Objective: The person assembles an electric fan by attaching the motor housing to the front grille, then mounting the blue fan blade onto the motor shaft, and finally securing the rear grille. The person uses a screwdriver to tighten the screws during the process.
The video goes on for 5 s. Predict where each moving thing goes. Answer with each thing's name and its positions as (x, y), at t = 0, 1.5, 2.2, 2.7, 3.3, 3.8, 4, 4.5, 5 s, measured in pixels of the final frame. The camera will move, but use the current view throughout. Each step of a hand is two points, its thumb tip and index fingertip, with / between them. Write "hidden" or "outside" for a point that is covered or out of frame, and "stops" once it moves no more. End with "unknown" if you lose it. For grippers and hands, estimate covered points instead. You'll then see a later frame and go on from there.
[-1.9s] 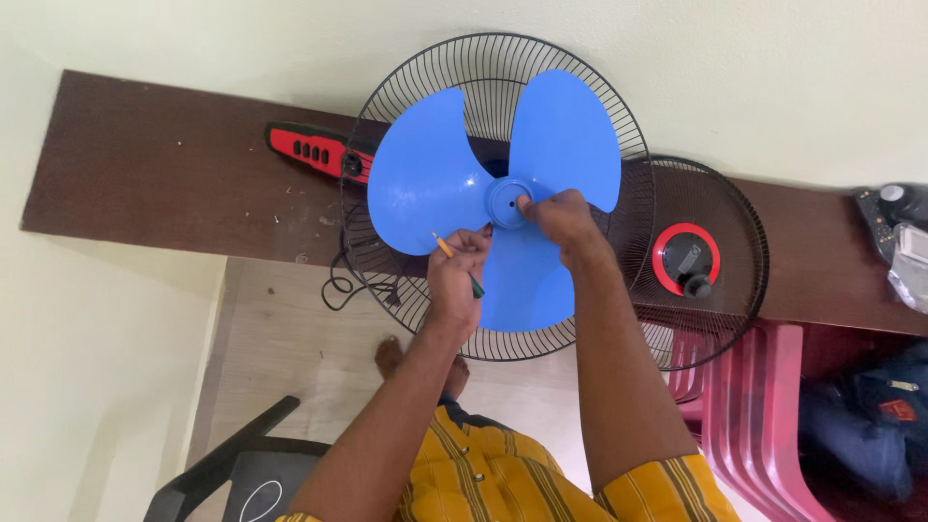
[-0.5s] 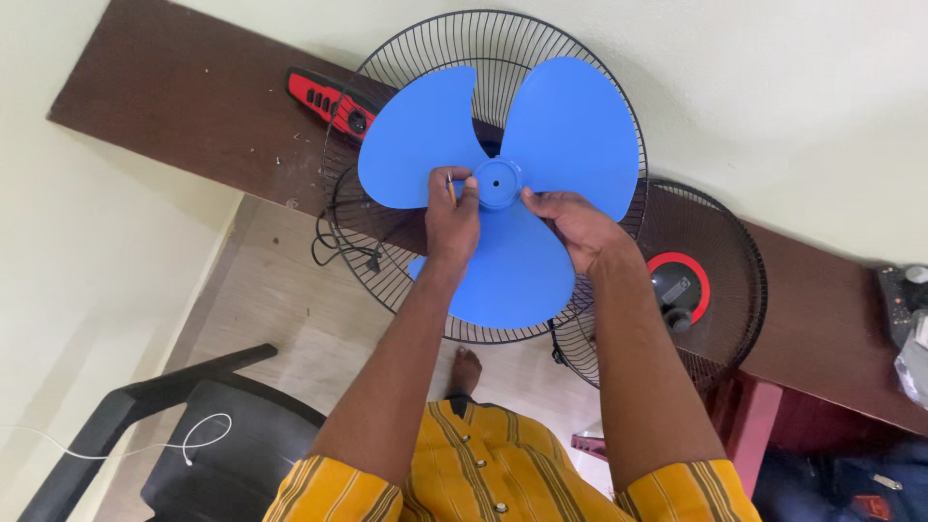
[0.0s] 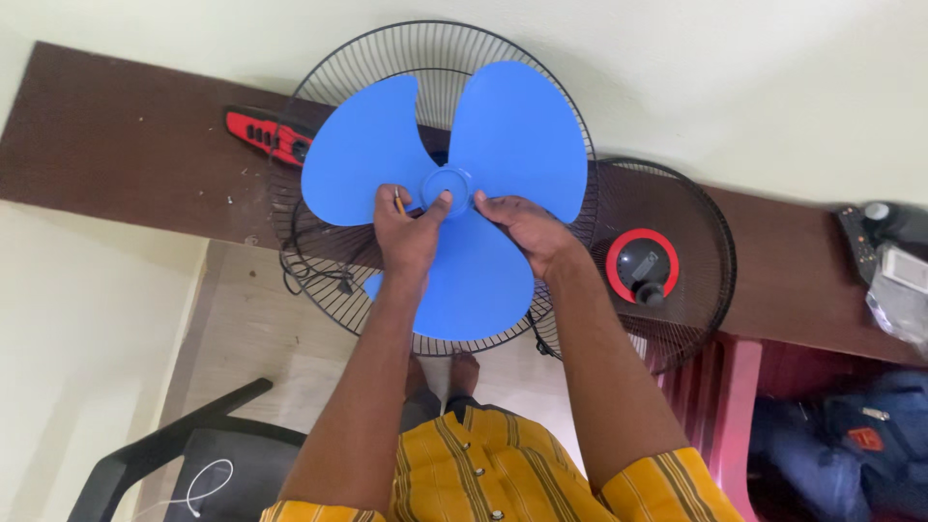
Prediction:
small green and orange screwdriver: (400, 204) (417, 206) (416, 208) (415, 209) (417, 209) (416, 209) (419, 209) (421, 204) (378, 200)
left hand: (449, 193)/(412, 196) (447, 195)/(430, 211) (453, 196)/(423, 215) (450, 195)/(421, 216) (449, 195)/(423, 224) (445, 192)/(427, 226) (446, 192)/(428, 229) (447, 192)/(432, 226) (398, 178)/(386, 212)
right hand: (480, 194)/(464, 216) (488, 192)/(477, 203) (488, 195)/(480, 204) (486, 199)/(483, 203) (486, 200)/(482, 198) (482, 198)/(475, 195) (495, 187)/(472, 213) (459, 213)/(443, 160) (443, 221)/(457, 169)

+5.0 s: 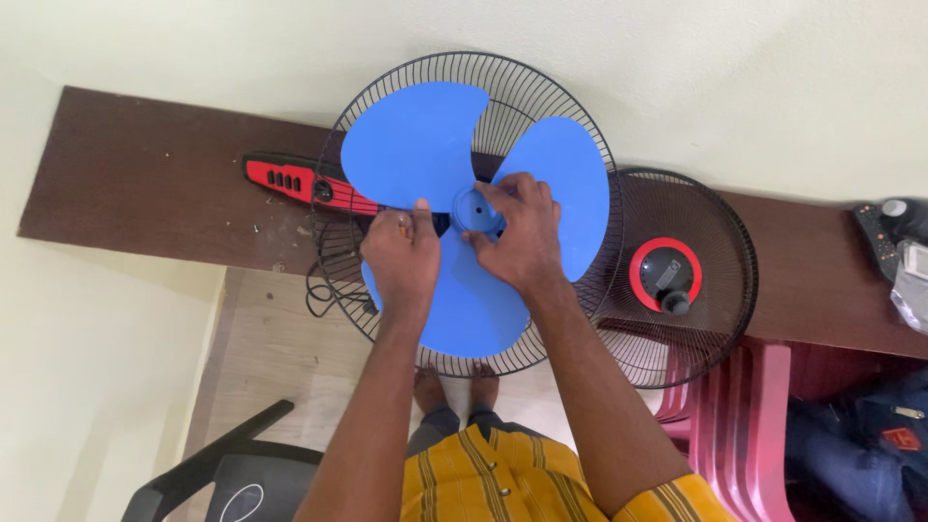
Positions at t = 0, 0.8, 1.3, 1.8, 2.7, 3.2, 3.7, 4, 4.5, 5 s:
small green and orange screwdriver: (403, 226) (431, 235) (445, 236) (451, 234) (459, 229) (464, 227) (462, 238) (460, 234) (461, 218) (463, 228)
left hand: (422, 204)/(412, 237) (456, 223)/(432, 240) (463, 224)/(449, 224) (483, 235)/(478, 199) (482, 220)/(474, 212) (472, 221)/(474, 219) (475, 223)/(472, 220) (476, 216)/(472, 216) (478, 212)/(475, 205) (477, 220)/(469, 213)
right hand: (467, 242)/(478, 190) (464, 246)/(484, 193) (479, 235)/(475, 199) (487, 226)/(483, 196) (490, 216)/(482, 193) (483, 191)/(484, 184) (483, 182)/(492, 182) (482, 177)/(490, 179) (488, 192)/(493, 165) (530, 204)/(582, 181)

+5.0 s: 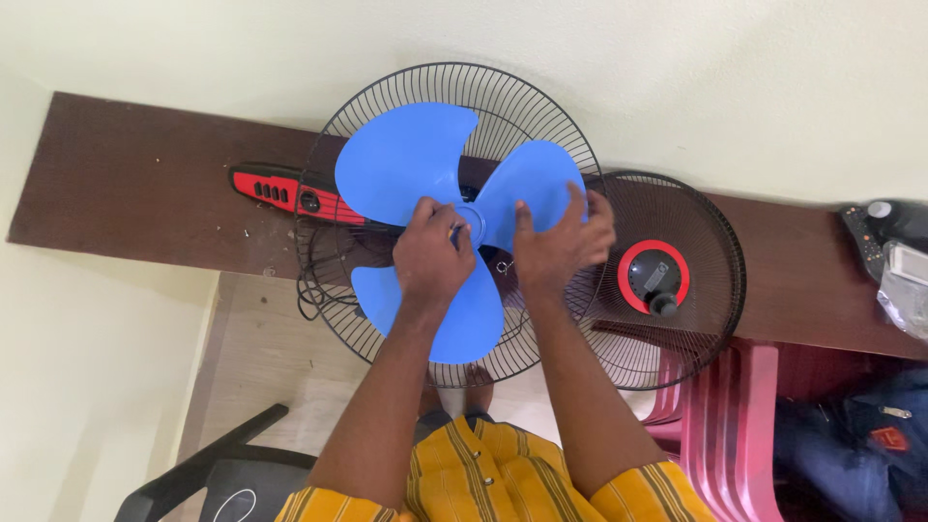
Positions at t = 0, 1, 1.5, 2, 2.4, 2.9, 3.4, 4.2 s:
blue three-blade fan propeller: (463, 226) (441, 246) (447, 231) (449, 221) stops
red and black fan body with wire grille: (450, 222) (437, 224) (442, 204) (447, 197) stops
black blade locking knob: (663, 304) (663, 304) (663, 304) (663, 304) (663, 304) (690, 297) (674, 297) (446, 250)
left hand: (467, 228)/(459, 221) (442, 254)/(432, 251) (453, 238)/(440, 230) (485, 233)/(471, 224) (604, 246)/(597, 241) (637, 264)/(647, 273) (617, 262)/(627, 270) (429, 252)/(428, 239)
right hand: (521, 212)/(572, 190) (560, 200)/(594, 211) (553, 190)/(598, 180) (549, 216)/(599, 198) (623, 246)/(651, 240) (666, 300)/(705, 288) (669, 300)/(689, 297) (448, 257)/(455, 242)

